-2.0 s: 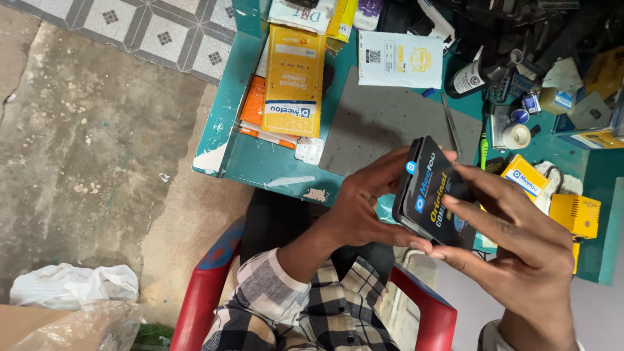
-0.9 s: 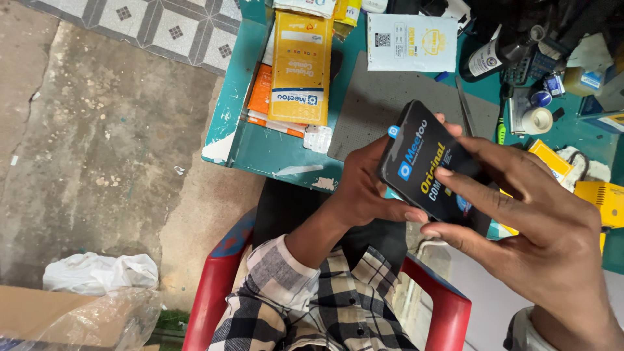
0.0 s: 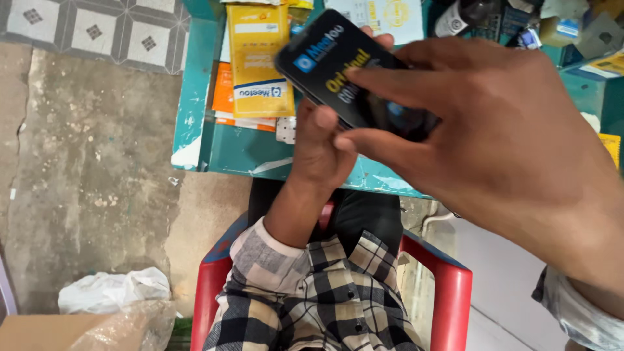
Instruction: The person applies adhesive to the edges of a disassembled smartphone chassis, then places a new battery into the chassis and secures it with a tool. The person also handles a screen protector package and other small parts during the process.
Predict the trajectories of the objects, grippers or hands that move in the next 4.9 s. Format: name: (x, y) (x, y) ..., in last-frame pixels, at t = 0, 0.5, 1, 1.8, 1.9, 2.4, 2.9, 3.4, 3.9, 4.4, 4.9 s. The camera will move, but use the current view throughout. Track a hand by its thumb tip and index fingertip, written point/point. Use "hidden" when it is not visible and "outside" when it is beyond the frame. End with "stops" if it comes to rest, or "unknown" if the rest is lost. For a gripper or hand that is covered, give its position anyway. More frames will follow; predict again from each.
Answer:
smartphone with Meetoo screen film and open back: (353, 78) (342, 66) (329, 52) (322, 46) (321, 45) (320, 39) (384, 71) (391, 82) (403, 89) (413, 95) (415, 113)
left hand: (330, 117)/(359, 49) (299, 98)/(356, 47) (282, 76)/(335, 52) (265, 72)/(330, 53) (262, 69)/(329, 54) (260, 60)/(329, 41) (280, 42)/(368, 4) (292, 53)/(382, 11) (343, 92)/outside (382, 138)/(368, 11) (398, 186)/(368, 38)
right hand: (366, 142)/(370, 73) (346, 125)/(359, 78) (341, 116)/(369, 84) (334, 109)/(354, 84) (332, 109)/(352, 84) (353, 119)/(342, 103) (438, 163)/(488, 144) (486, 138)/(493, 162) (433, 195)/(501, 192) (446, 185)/(499, 198) (436, 190)/(458, 203)

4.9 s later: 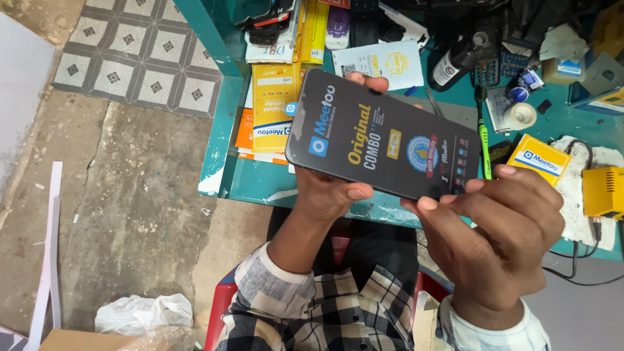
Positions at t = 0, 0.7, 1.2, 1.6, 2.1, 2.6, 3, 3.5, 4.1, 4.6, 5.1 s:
smartphone with Meetoo screen film and open back: (382, 137) (367, 211) (356, 284) (366, 289) (370, 276) (359, 269) (356, 264) (342, 266) (339, 254) (346, 245) (345, 247)
left hand: (368, 195)/(344, 83) (338, 237)/(368, 154) (323, 302)/(372, 267) (332, 301)/(369, 275) (341, 281)/(353, 268) (330, 261)/(342, 258) (323, 257)/(336, 250) (313, 245)/(330, 242) (311, 215)/(332, 217) (311, 206)/(335, 207) (311, 206)/(333, 208)
right hand: (412, 202)/(426, 211) (418, 255)/(433, 224) (392, 246)/(380, 236) (403, 255)/(398, 246) (404, 256)/(402, 247) (392, 273)/(391, 261) (389, 264)/(387, 251) (425, 232)/(424, 228) (393, 256)/(414, 245) (389, 256)/(389, 241) (387, 251)/(388, 239)

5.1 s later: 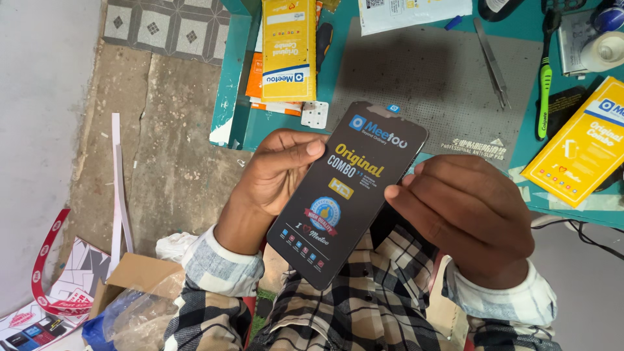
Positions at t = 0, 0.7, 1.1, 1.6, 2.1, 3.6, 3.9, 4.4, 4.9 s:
smartphone with Meetoo screen film and open back: (347, 193) (363, 173) (376, 160) (436, 177) (472, 177) (524, 220) (561, 252) (587, 267) (554, 193)
yellow Meetoo Original Combo packet: (583, 142) (583, 142) (583, 142) (583, 142) (583, 142) (583, 142) (583, 142) (579, 129) (419, 100)
white pouch with QR code: (415, 12) (415, 12) (415, 12) (415, 12) outside outside stops
left hand: (315, 144)/(344, 147) (323, 141)/(351, 134) (339, 139)/(364, 130) (415, 161)/(427, 150) (392, 23)/outside unknown
right hand: (392, 201)/(391, 187) (405, 163)/(406, 157) (440, 143)/(450, 129) (497, 184)/(441, 168) (537, 187)/(479, 158) (594, 249)/(539, 202) outside/(578, 233) outside/(601, 248) (605, 202)/(551, 175)

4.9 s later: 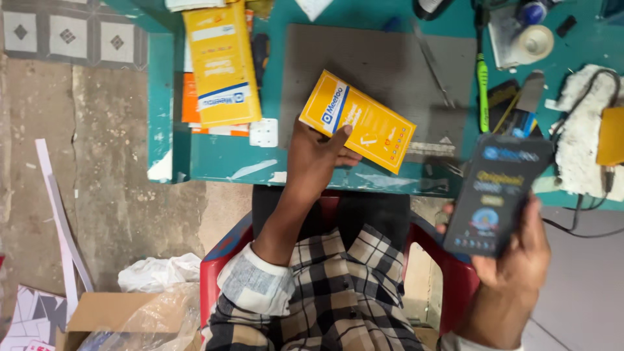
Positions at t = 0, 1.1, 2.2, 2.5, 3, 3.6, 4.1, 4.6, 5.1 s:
smartphone with Meetoo screen film and open back: (497, 195) (344, 106) (334, 104) (330, 101) stops
yellow Meetoo Original Combo packet: (358, 121) (333, 113) (339, 112) stops
left hand: (351, 124)/(338, 115) (296, 124)/(289, 104) (297, 133)/(306, 109) stops
right hand: (542, 201)/(493, 177) (342, 137)/(338, 110) (335, 125)/(330, 108) (332, 121)/(324, 107) (336, 118)/(322, 107) (337, 119)/(322, 108) (337, 120)/(321, 108) (335, 119)/(320, 107) (332, 115)/(318, 107)

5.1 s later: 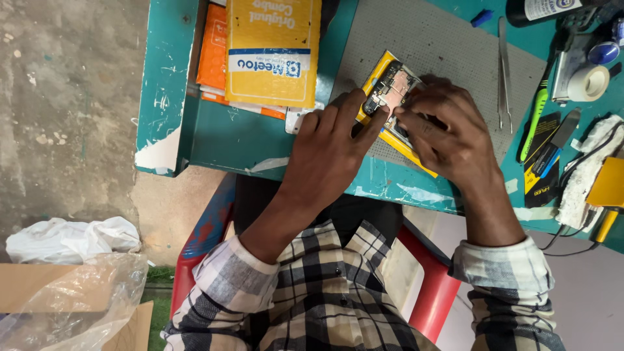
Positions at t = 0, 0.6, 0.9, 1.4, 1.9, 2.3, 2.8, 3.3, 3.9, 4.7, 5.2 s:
smartphone with Meetoo screen film and open back: (409, 106) (410, 110) (410, 110) (412, 117) (414, 119) (413, 112) (413, 114) (412, 111) (417, 125) (424, 150) (447, 171)
yellow Meetoo padded pouch: (273, 41) (273, 41) (273, 41) (273, 41) (273, 41) (273, 41) (273, 41) (273, 41) (273, 41) (255, 5) (256, 2)
left hand: (358, 133)/(381, 106) (357, 135)/(380, 108) (357, 134)/(380, 108) (356, 137)/(381, 112) (355, 135)/(381, 113) (356, 135)/(381, 110) (355, 135)/(380, 110) (354, 133)/(379, 109) (359, 140)/(383, 116) (244, 87)/(249, 76) (233, 97)/(245, 70)
right hand: (402, 124)/(397, 115) (401, 126)/(397, 117) (403, 125)/(398, 116) (408, 127)/(402, 117) (403, 127)/(399, 120) (402, 126)/(398, 117) (405, 122)/(398, 115) (404, 119)/(398, 113) (402, 127)/(402, 123) (435, 131)/(437, 125) (360, 154)/(358, 144)

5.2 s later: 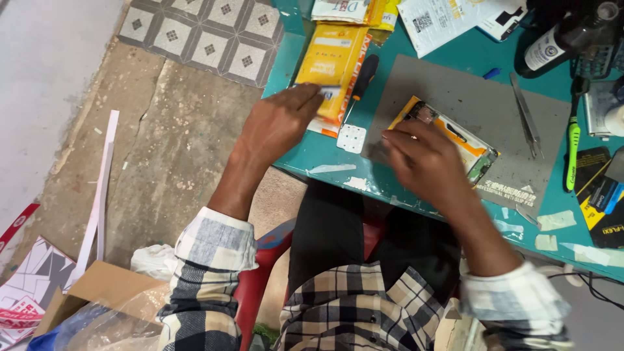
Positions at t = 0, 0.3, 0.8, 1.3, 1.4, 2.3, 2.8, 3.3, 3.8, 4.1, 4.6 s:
yellow Meetoo padded pouch: (330, 66) (326, 64) (325, 69) (312, 79) stops
orange and white Youcon pouch: (331, 119) (322, 109) (406, 107) (491, 140) (481, 134) (435, 138) (437, 143) (442, 139) (435, 145) (435, 141) (406, 157)
left hand: (311, 110)/(319, 93) (300, 97)/(310, 84) (305, 111)/(316, 94) (394, 154)/(395, 137) (393, 154)/(392, 137) (400, 158)/(393, 135) (400, 159)/(391, 138) (395, 159)/(385, 144) (381, 171)/(378, 166) (298, 174)/(296, 172) (309, 185)/(310, 179)
right hand: (390, 144)/(387, 134) (327, 111)/(338, 118) (412, 150)/(426, 130) (510, 176)/(527, 149) (505, 165)/(516, 137) (451, 155)/(465, 128) (452, 160)/(464, 138) (451, 158)/(470, 129) (453, 160)/(470, 132) (458, 157)/(471, 136) (432, 162)/(444, 133)

